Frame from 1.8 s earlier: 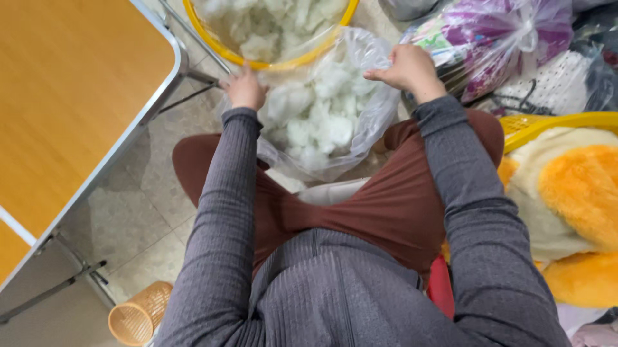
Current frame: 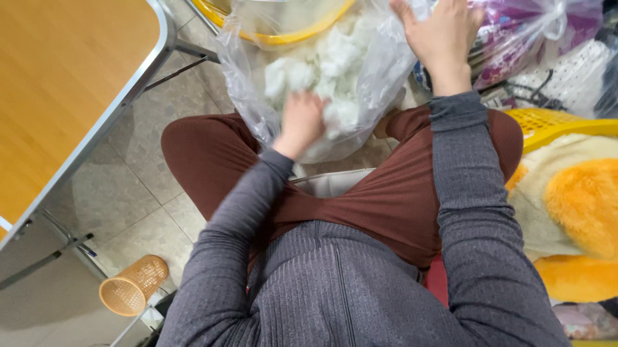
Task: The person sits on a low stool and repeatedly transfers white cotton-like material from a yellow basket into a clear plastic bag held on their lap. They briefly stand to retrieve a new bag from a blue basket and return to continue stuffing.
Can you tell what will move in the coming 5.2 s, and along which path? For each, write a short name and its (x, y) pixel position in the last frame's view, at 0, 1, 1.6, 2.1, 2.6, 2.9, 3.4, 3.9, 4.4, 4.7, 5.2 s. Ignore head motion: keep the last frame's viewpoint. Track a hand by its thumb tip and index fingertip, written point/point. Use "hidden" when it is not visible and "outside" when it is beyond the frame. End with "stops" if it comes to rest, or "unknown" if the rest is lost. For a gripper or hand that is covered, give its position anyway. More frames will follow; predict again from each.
clear plastic bag of stuffing: (317, 77) (336, 93) (356, 81) (337, 85) (344, 85) (345, 88) (347, 75) (347, 66) (353, 78) (346, 85) (346, 85)
wide yellow basket of stuffing: (275, 10) (275, 10) (275, 10) (275, 10) (275, 10) (275, 10) outside outside outside outside outside
left hand: (327, 119)/(320, 98) (322, 177)/(327, 174) (304, 113)/(298, 96) (313, 91)/(309, 93) (343, 68)/(341, 41) (318, 44)/(315, 43) (283, 20)/(291, 24) (292, 19)/(295, 23) (273, 12)/(270, 9) outside (471, 42)/(470, 30)
right hand: (398, 16)/outside (455, 16)/(488, 16) (387, 90)/(386, 82) (372, 111)/(370, 99) (365, 68)/(369, 31) (365, 76)/(371, 43) (352, 83)/(355, 53) (349, 81)/(352, 53) (358, 77)/(366, 53) (435, 6)/(443, 6) (539, 89)/(536, 98)

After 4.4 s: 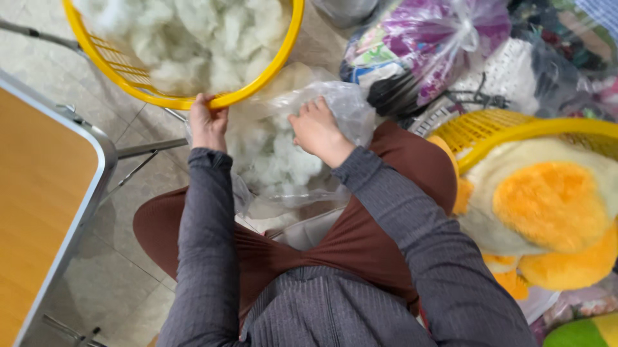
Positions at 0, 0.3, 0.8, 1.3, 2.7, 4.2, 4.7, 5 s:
clear plastic bag of stuffing: (290, 145) (278, 156) stops
wide yellow basket of stuffing: (183, 34) outside (484, 34) (492, 64) (449, 61) (431, 88) (449, 118) (473, 136)
yellow basket of orange plush skins: (536, 198) (536, 198) (536, 198) (536, 198) (536, 198) (592, 324) (579, 316) (579, 316)
left hand: (209, 94)/(207, 92) (234, 78)/(230, 63) (383, 91)/(381, 80) (411, 141)/(415, 106) (478, 188)/(474, 161) (429, 178)/(454, 169) (397, 196)/(415, 195) (407, 219)/(425, 215)
right hand: (294, 142)/(296, 119) (326, 91)/(335, 87) (446, 131)/(450, 134) (437, 143)/(443, 148) (533, 235)/(543, 217) (575, 319)/(576, 325) (526, 257)/(533, 259) (489, 224)/(496, 214)

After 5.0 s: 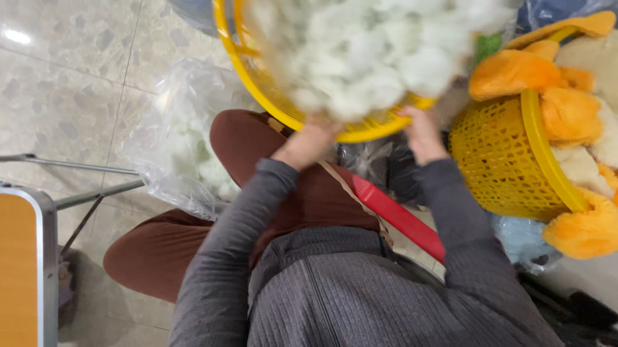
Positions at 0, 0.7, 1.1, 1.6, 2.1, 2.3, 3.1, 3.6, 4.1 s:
clear plastic bag of stuffing: (182, 143) (182, 143) (182, 143) (186, 122) (206, 132) (202, 146) (194, 140) (194, 144) (213, 134)
wide yellow basket of stuffing: (343, 48) (406, 59) stops
left hand: (326, 141)/(339, 130) (193, 160)/(172, 154) (179, 174)/(136, 174) (145, 148)/(126, 130) (187, 131)/(166, 108) (158, 155)/(137, 135) (111, 160)/(94, 151) (138, 177)/(130, 166) (201, 173)/(156, 146)
right hand: (402, 113)/(405, 103) (453, 112)/(475, 99) (373, 127)/(407, 101) (356, 185)/(361, 157) (378, 214)/(391, 194) (354, 189)/(367, 168) (293, 62)/(287, 38) (263, 100)/(244, 81) (278, 79)/(266, 58)

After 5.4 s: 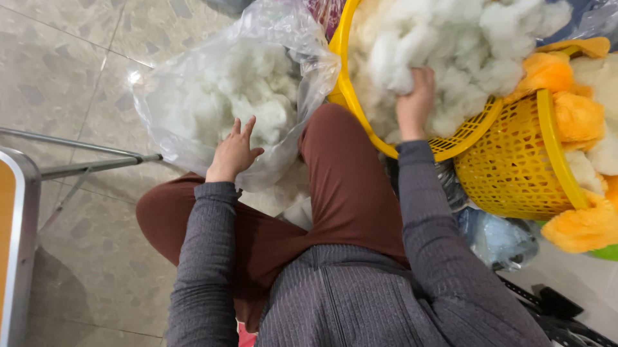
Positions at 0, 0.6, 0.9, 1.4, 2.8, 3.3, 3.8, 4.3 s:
clear plastic bag of stuffing: (237, 96) (230, 102) (220, 118) (227, 101) (234, 88) stops
clump of white stuffing: (425, 43) (503, 58) (274, 81) hidden hidden hidden hidden hidden
clump of white stuffing: hidden hidden hidden hidden (414, 61) (441, 77) (418, 74) (419, 74)
left hand: (261, 151)/(251, 116) (251, 143)/(242, 120) (216, 124)/(202, 110) (244, 127)/(238, 113) (271, 115)/(259, 88) (399, 112)/(431, 73) (385, 98)/(383, 68) (387, 86)/(385, 65)
right hand: (400, 86)/(407, 73) (455, 85)/(490, 65) (291, 114)/(291, 78) (289, 106)/(278, 102) (425, 90)/(421, 69) (414, 123)/(449, 87) (445, 73)/(479, 26) (432, 102)/(450, 77)

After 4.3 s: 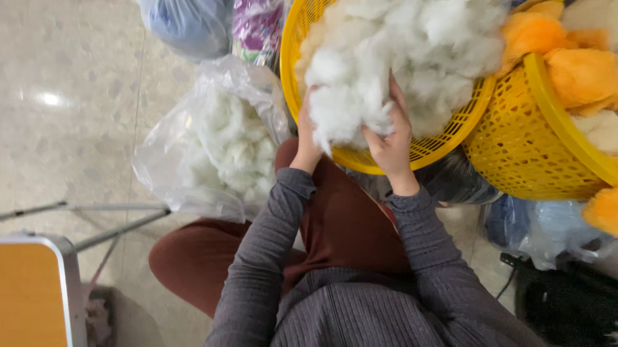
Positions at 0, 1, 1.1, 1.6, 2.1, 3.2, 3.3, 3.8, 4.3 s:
clump of white stuffing: (350, 92) (213, 133) (215, 133) hidden hidden hidden hidden hidden hidden
left hand: (331, 108)/(325, 88) (247, 153)/(236, 127) (240, 151)/(238, 127) (180, 162)/(171, 153) (225, 178)/(217, 173) (237, 155)/(229, 138) (237, 146)/(228, 133) (288, 111)/(272, 86) (361, 107)/(355, 65)
right hand: (362, 119)/(367, 93) (218, 131)/(215, 102) (225, 125)/(227, 92) (227, 114)/(229, 72) (230, 112)/(233, 66) (213, 128)/(213, 108) (212, 134)/(206, 122) (431, 18)/outside (392, 81)/(409, 59)

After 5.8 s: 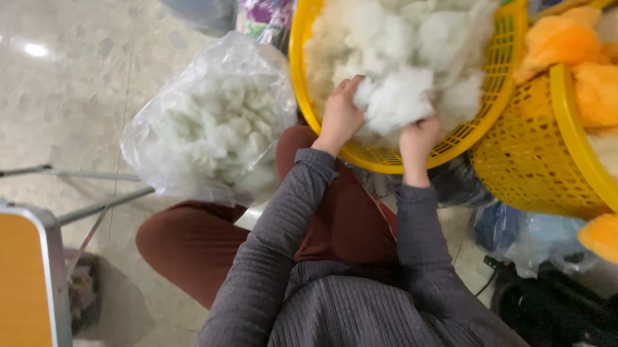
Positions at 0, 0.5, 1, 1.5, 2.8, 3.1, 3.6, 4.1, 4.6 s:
clump of white stuffing: (396, 96) (215, 137) (226, 108) hidden hidden hidden hidden hidden hidden
clump of white stuffing: hidden hidden hidden hidden (395, 113) (391, 116) (392, 114) (414, 113) (334, 102)
left hand: (364, 107)/(362, 77) (213, 156)/(190, 139) (232, 136)/(215, 126) (270, 124)/(243, 101) (370, 145)/(396, 99) (360, 134)/(371, 111) (369, 136)/(381, 120) (375, 147)/(390, 131) (274, 143)/(271, 118)
right hand: (410, 114)/(417, 98) (255, 137)/(243, 136) (216, 138)/(215, 118) (259, 117)/(257, 98) (372, 144)/(371, 133) (383, 146)/(406, 109) (412, 110)/(422, 100) (455, 142)/(465, 115) (342, 147)/(356, 109)

